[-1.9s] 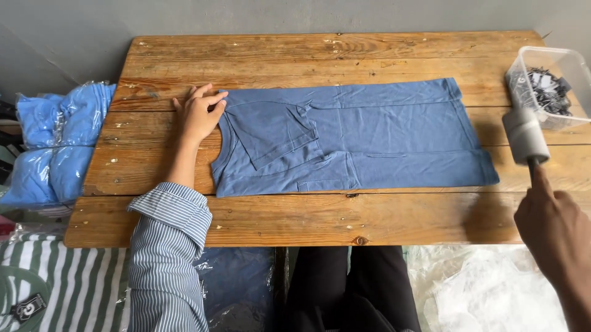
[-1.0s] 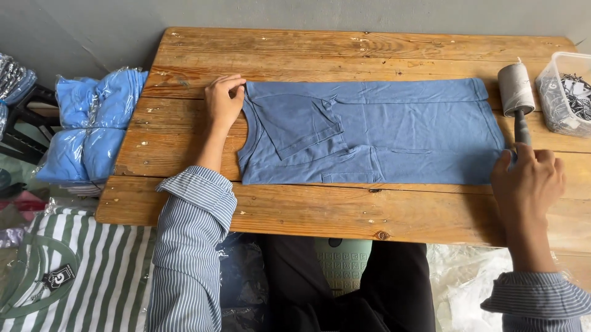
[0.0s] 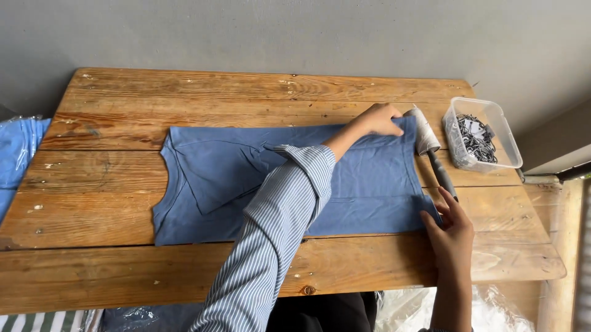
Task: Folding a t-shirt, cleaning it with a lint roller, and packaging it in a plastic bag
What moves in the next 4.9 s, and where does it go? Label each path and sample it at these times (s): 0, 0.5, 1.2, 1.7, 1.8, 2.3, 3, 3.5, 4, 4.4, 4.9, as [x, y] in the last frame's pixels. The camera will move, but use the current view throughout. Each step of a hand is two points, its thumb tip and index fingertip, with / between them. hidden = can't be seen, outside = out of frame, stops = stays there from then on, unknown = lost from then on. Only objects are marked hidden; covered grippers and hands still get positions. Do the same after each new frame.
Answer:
blue pocket t-shirt: [294, 183] [339, 184] [255, 183] [287, 191] stops
lint roller with dark handle: [430, 149] [430, 149] [430, 149] [430, 149] [430, 149] [432, 154] [354, 131] [330, 127] [259, 250] [275, 265] [400, 215]
left hand: [400, 135]/[400, 128] [371, 88]/[378, 85] [203, 111]/[207, 104] [202, 139]/[215, 127] [245, 169]/[249, 147] [338, 215]/[338, 181] [256, 178]/[243, 146] [238, 151]/[238, 132] [230, 144]/[237, 133] [232, 146]/[236, 132] [244, 142]/[255, 128]
right hand: [426, 218]/[444, 190] [419, 212]/[450, 189] [184, 216]/[173, 185] [257, 259]/[251, 211] [278, 264]/[272, 216] [435, 193]/[456, 171] [384, 159]/[365, 135] [355, 152]/[342, 131] [309, 267]/[292, 239] [321, 296]/[307, 268] [408, 263]/[413, 232]

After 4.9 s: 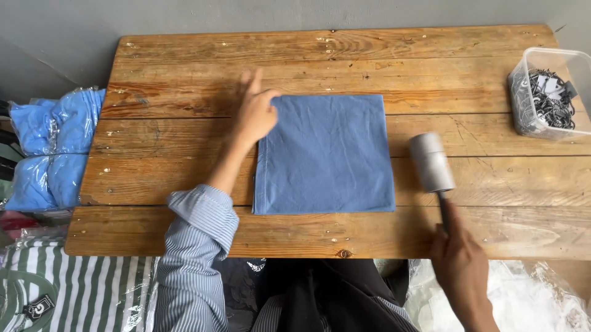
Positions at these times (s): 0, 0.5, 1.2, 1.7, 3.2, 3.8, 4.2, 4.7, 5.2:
blue pocket t-shirt: [325, 154] [321, 159] [321, 55] [330, 145] stops
lint roller with dark handle: [437, 180] [449, 168] [449, 168] [455, 167] [294, 188] [402, 162] [462, 145] [469, 149] [469, 149]
left hand: [272, 106]/[283, 90] [363, 109]/[364, 102] [248, 81]/[258, 78] [282, 147]/[282, 118] [254, 118]/[262, 108] [326, 194]/[337, 160] [323, 200]/[336, 166] [306, 149]/[313, 143] [298, 135]/[303, 131]
right hand: [443, 230]/[451, 199] [421, 201]/[446, 171] [403, 105]/[392, 91] [449, 213]/[482, 188] [330, 238]/[315, 206] [416, 214]/[416, 177] [459, 188]/[473, 161] [548, 84]/[563, 58] [508, 72]/[514, 58]

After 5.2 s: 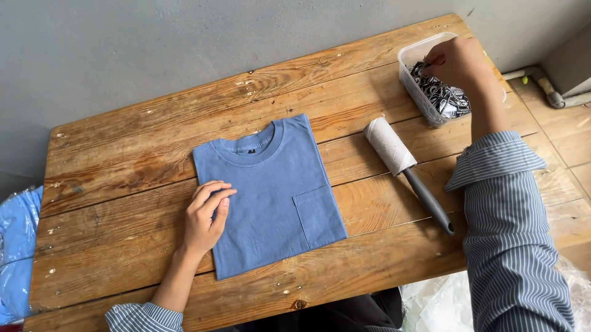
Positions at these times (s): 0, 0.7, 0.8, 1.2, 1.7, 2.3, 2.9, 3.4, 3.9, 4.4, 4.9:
black hang tag with string: hidden hidden hidden [434, 69] [449, 52] [280, 160] [257, 159] [268, 167] stops
left hand: [229, 199]/[235, 191] [232, 197]/[237, 190] [231, 198]/[237, 190] [232, 199]/[237, 190] [231, 199]/[236, 192] [251, 181]/[234, 140] [249, 155]/[250, 148] [262, 162]/[264, 153] [258, 156]/[259, 153] [252, 154]/[255, 156] [255, 163]/[257, 155]
right hand: [428, 74]/[429, 59] [454, 75]/[429, 58] [451, 74]/[430, 62] [432, 77]/[428, 64] [445, 41]/[449, 30] [285, 145]/[268, 137] [266, 153]/[268, 149] [270, 128]/[275, 134] [267, 144]/[265, 139] [271, 143]/[268, 139] [272, 149]/[266, 145]

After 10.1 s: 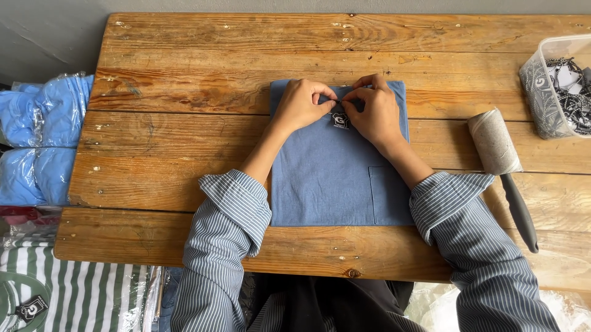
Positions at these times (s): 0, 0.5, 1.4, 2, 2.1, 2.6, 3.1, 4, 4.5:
right hand: [348, 105]/[347, 102] [347, 105]/[345, 100] [345, 104]/[344, 100] [347, 106]/[346, 101] [347, 107]/[345, 102] [347, 106]/[346, 101] [409, 33]/[410, 23] [353, 101]/[351, 104] [352, 102]/[351, 103]

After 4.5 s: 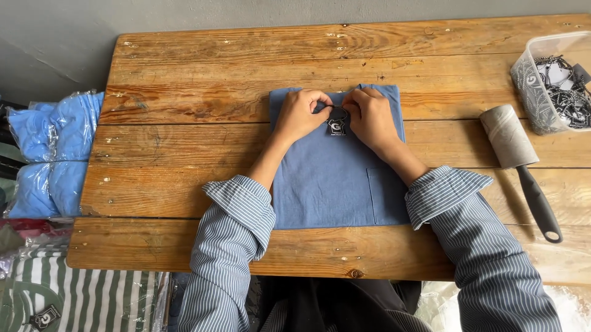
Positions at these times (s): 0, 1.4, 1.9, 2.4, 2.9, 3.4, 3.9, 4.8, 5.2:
black hang tag with string: [336, 127] [331, 124] [333, 123] [333, 122] [329, 117] stops
left hand: [328, 113]/[329, 106] [314, 106]/[315, 104] [306, 98]/[309, 96] [308, 92]/[311, 89] [308, 86]/[309, 78] [316, 90]/[287, 47] [317, 89]/[295, 49] [320, 95]/[307, 55] [318, 94]/[315, 91]
right hand: [347, 105]/[346, 106] [382, 82]/[390, 81] [328, 125]/[326, 113] [329, 121]/[327, 115] [316, 99]/[313, 90] [318, 99]/[314, 95] [318, 100]/[317, 94] [313, 94]/[315, 89] [317, 91]/[323, 83]

